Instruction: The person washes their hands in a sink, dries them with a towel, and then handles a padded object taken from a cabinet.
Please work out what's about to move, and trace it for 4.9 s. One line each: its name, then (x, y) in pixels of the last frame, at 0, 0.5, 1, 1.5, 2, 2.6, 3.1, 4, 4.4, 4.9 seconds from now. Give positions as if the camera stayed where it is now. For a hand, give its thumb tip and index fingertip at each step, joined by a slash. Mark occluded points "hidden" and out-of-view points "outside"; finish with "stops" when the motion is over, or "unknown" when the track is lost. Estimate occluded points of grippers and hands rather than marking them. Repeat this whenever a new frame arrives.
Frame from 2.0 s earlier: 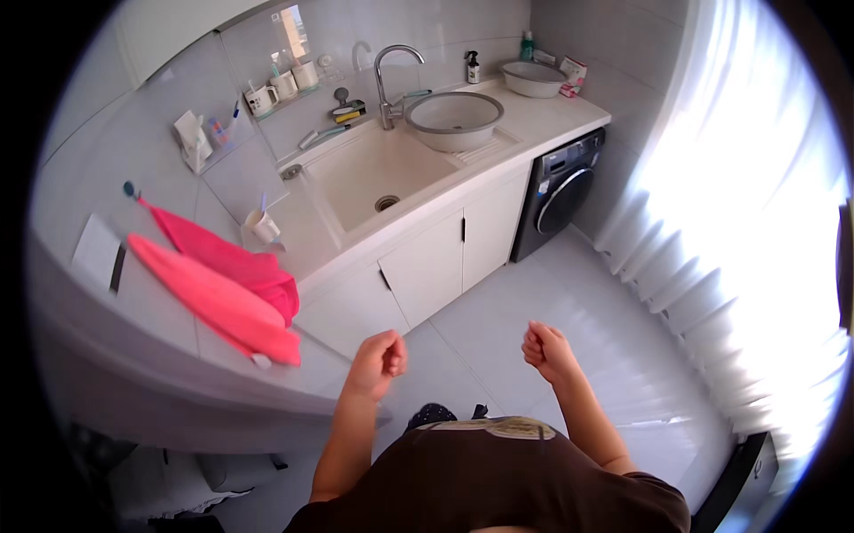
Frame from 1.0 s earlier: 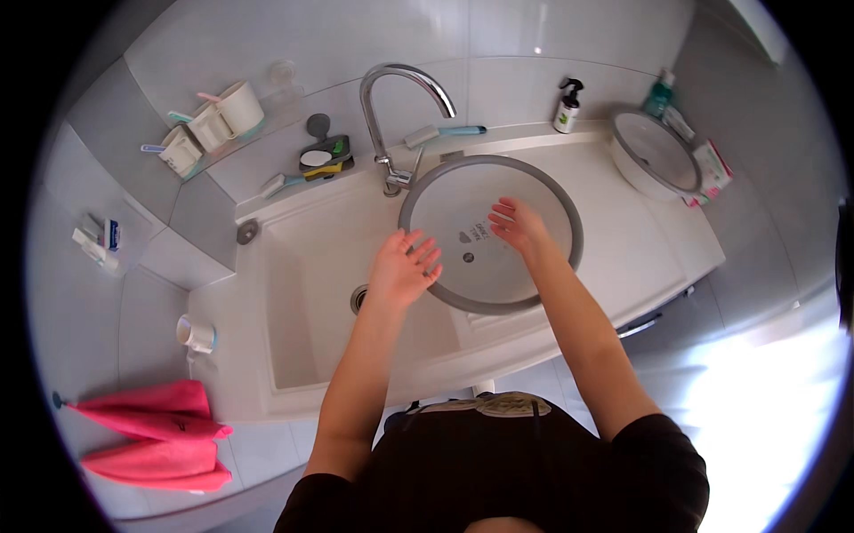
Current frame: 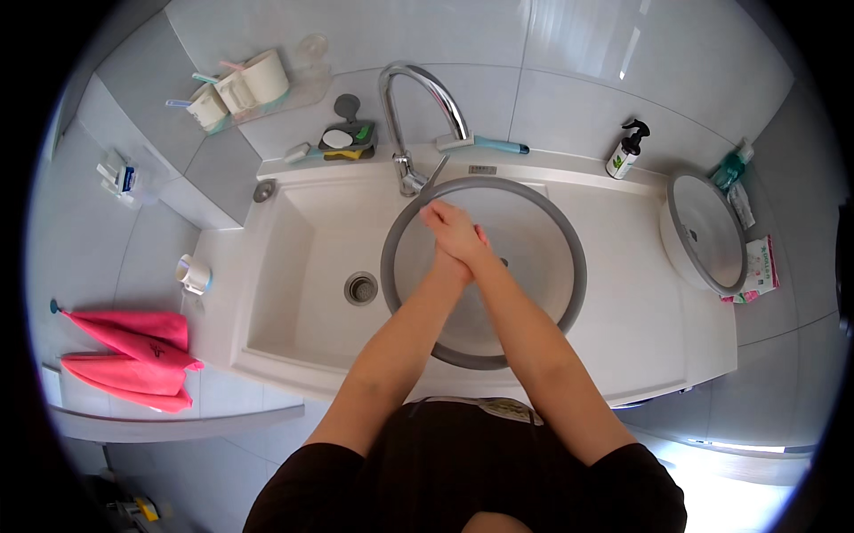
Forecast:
hot pink towel: (140, 337) (140, 337) (140, 337) (140, 337) (140, 337) (132, 326) (139, 382) (127, 399) (131, 397) (126, 375)
left hand: (449, 213)/(469, 221) (464, 202)/(481, 207) (492, 152)/(499, 171) (478, 209)/(470, 202) (335, 342)/(313, 259) (163, 349)/(149, 345) (162, 388)/(165, 365) (130, 397)/(126, 380) (149, 387)/(150, 369) (125, 374)/(126, 357)
right hand: (426, 201)/(430, 214) (449, 201)/(460, 226) (487, 162)/(462, 170) (475, 210)/(476, 199) (350, 268)/(383, 204) (213, 352)/(210, 334) (131, 399)/(124, 392) (112, 370)/(106, 366) (90, 360)/(85, 364) (165, 379)/(161, 370)

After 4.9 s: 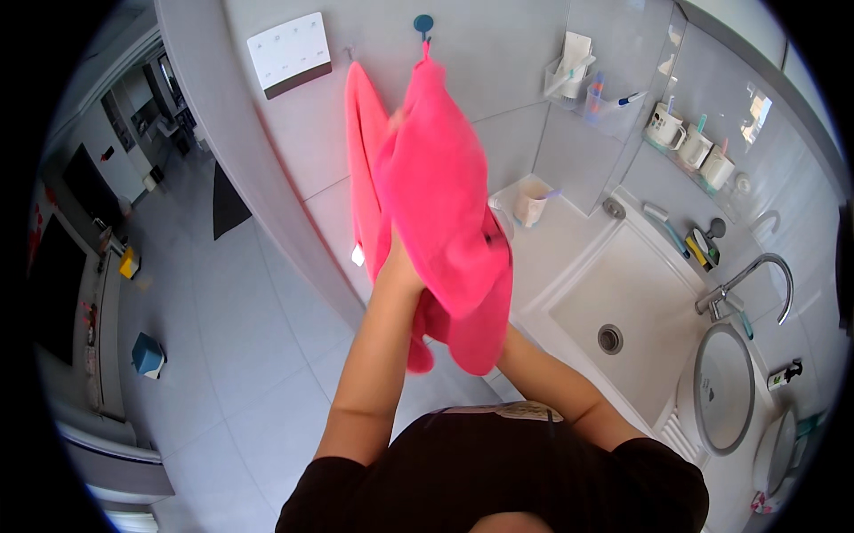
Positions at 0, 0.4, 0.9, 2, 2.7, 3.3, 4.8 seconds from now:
hot pink towel: (444, 207) (476, 218) (473, 199) (455, 174) (427, 136) stops
left hand: (439, 202)/(446, 189) (477, 215)/(464, 198) (453, 253)/(458, 224) (516, 256)/(485, 234) (743, 203)/(744, 174) (743, 16)/(751, 31) outside
right hand: (464, 259)/(451, 243) (461, 274)/(450, 256) (496, 215)/(484, 195) unknown

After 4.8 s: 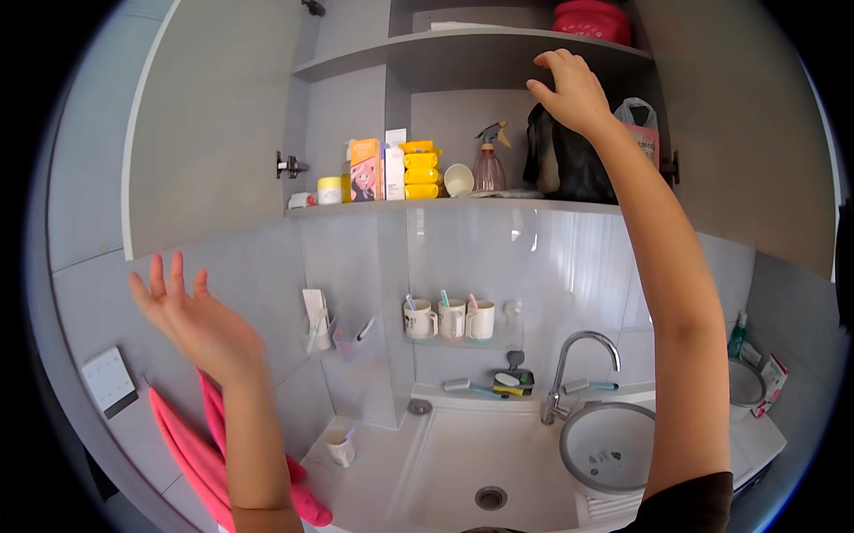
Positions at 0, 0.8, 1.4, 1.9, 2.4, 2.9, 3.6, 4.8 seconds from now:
padded toilet seat cover with bunny and puppy print: hidden hidden hidden (461, 9) (454, 5) outside (410, 11) outside
folded stack of white seat covers with blue cat print: (467, 25) (467, 25) (453, 15) (442, 8) outside outside (424, 29) (407, 512)
left hand: (166, 270)/(148, 257) (444, 245)/(439, 197) (452, 242)/(445, 199) (454, 245)/(445, 200) (455, 245)/(442, 201) (452, 249)/(438, 200) (213, 188)/(276, 132) unknown
right hand: (534, 79)/(541, 58) (466, 29)/(480, 6) (473, 11)/(495, 10) (490, 5)/(501, 2) outside outside (542, 42)/(556, 22) outside

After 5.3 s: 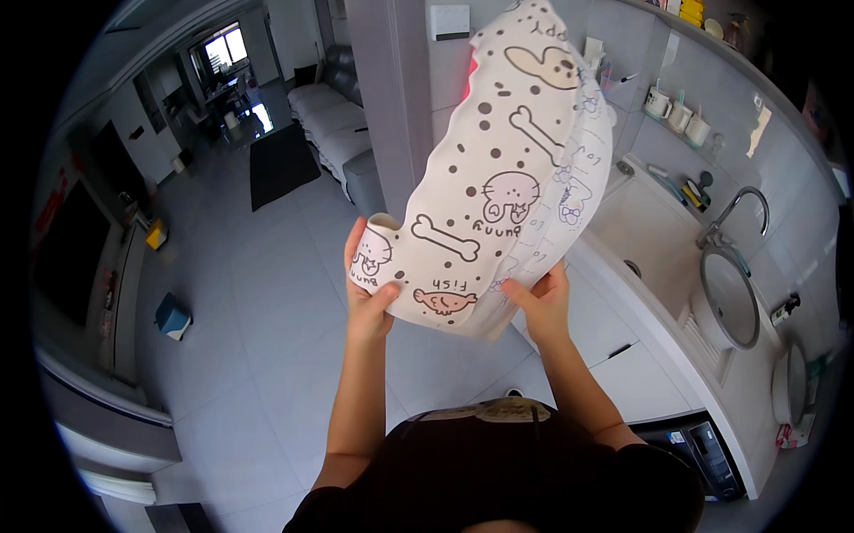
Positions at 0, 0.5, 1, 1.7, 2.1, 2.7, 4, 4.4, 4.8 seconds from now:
padded toilet seat cover with bunny and puppy print: (478, 200) (477, 207) (474, 209) (452, 188) (366, 184) (377, 185) (529, 63) (522, 51) (512, 51)
folded stack of white seat covers with blue cat print: (567, 200) (566, 194) (565, 199) (545, 191) (520, 171) (578, 182) hidden hidden hidden
left hand: (396, 279)/(364, 219) (393, 293)/(352, 227) (400, 319)/(346, 230) (375, 271)/(366, 243) (330, 266)/(374, 246) (326, 271)/(369, 245) (549, 84)/(568, 82) (549, 66)/(556, 64) (535, 62)/(543, 58)
right hand: (501, 281)/(525, 237) (505, 278)/(528, 238) (507, 276)/(530, 235) (515, 273)/(539, 231) (526, 274)/(545, 234) (585, 260)/(588, 228) unknown

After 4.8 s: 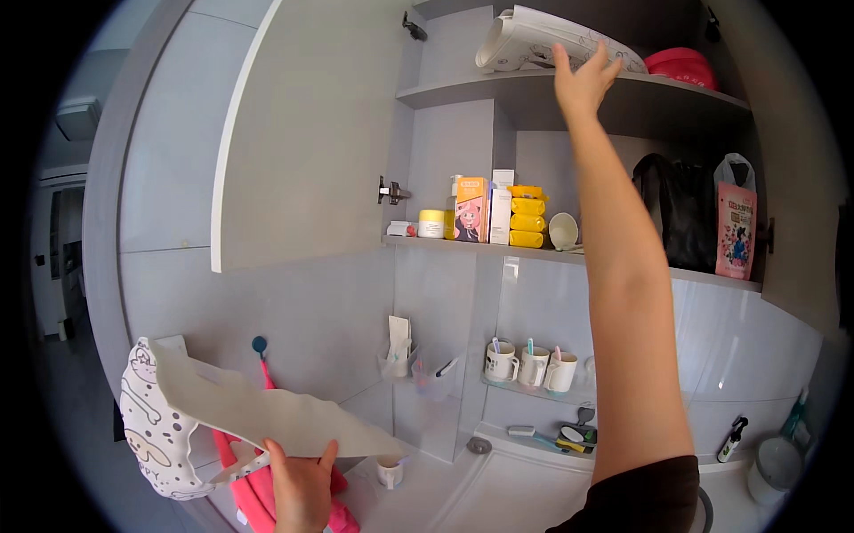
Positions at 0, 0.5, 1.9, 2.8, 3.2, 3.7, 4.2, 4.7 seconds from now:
white cabinet door: (798, 187) (798, 187) (798, 187) hidden (735, 157) (729, 172) (609, 338) hidden
white cabinet door: (307, 133) (307, 133) (322, 197) (378, 144) (378, 144) (378, 144) (378, 144) hidden
folded stack of white seat covers with blue cat print: (554, 44) (574, 58) hidden hidden hidden hidden hidden hidden
right hand: (549, 48)/(599, 36) (518, 80)/(515, 48) (439, 381)/(427, 310) unknown

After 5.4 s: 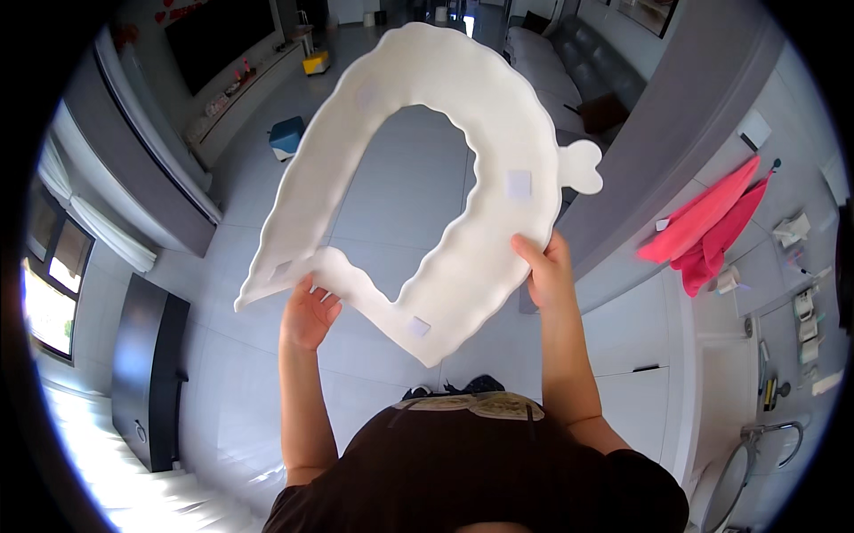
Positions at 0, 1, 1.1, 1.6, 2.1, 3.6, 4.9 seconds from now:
padded toilet seat cover with bunny and puppy print: (414, 193) (365, 134) (365, 137) (345, 117) (341, 111) (358, 101) (341, 113)
left hand: (308, 271)/(324, 263) (282, 207)/(290, 208) (284, 201)/(293, 202) (274, 154)/(286, 152) (271, 143)/(284, 141) (276, 145)/(292, 157) (297, 142)/(279, 132)
right hand: (518, 235)/(513, 214) (441, 114)/(440, 110) (442, 114)/(441, 111) (423, 102)/(426, 99) (419, 93)/(421, 91) (413, 107)/(414, 103) (412, 115)/(416, 99)

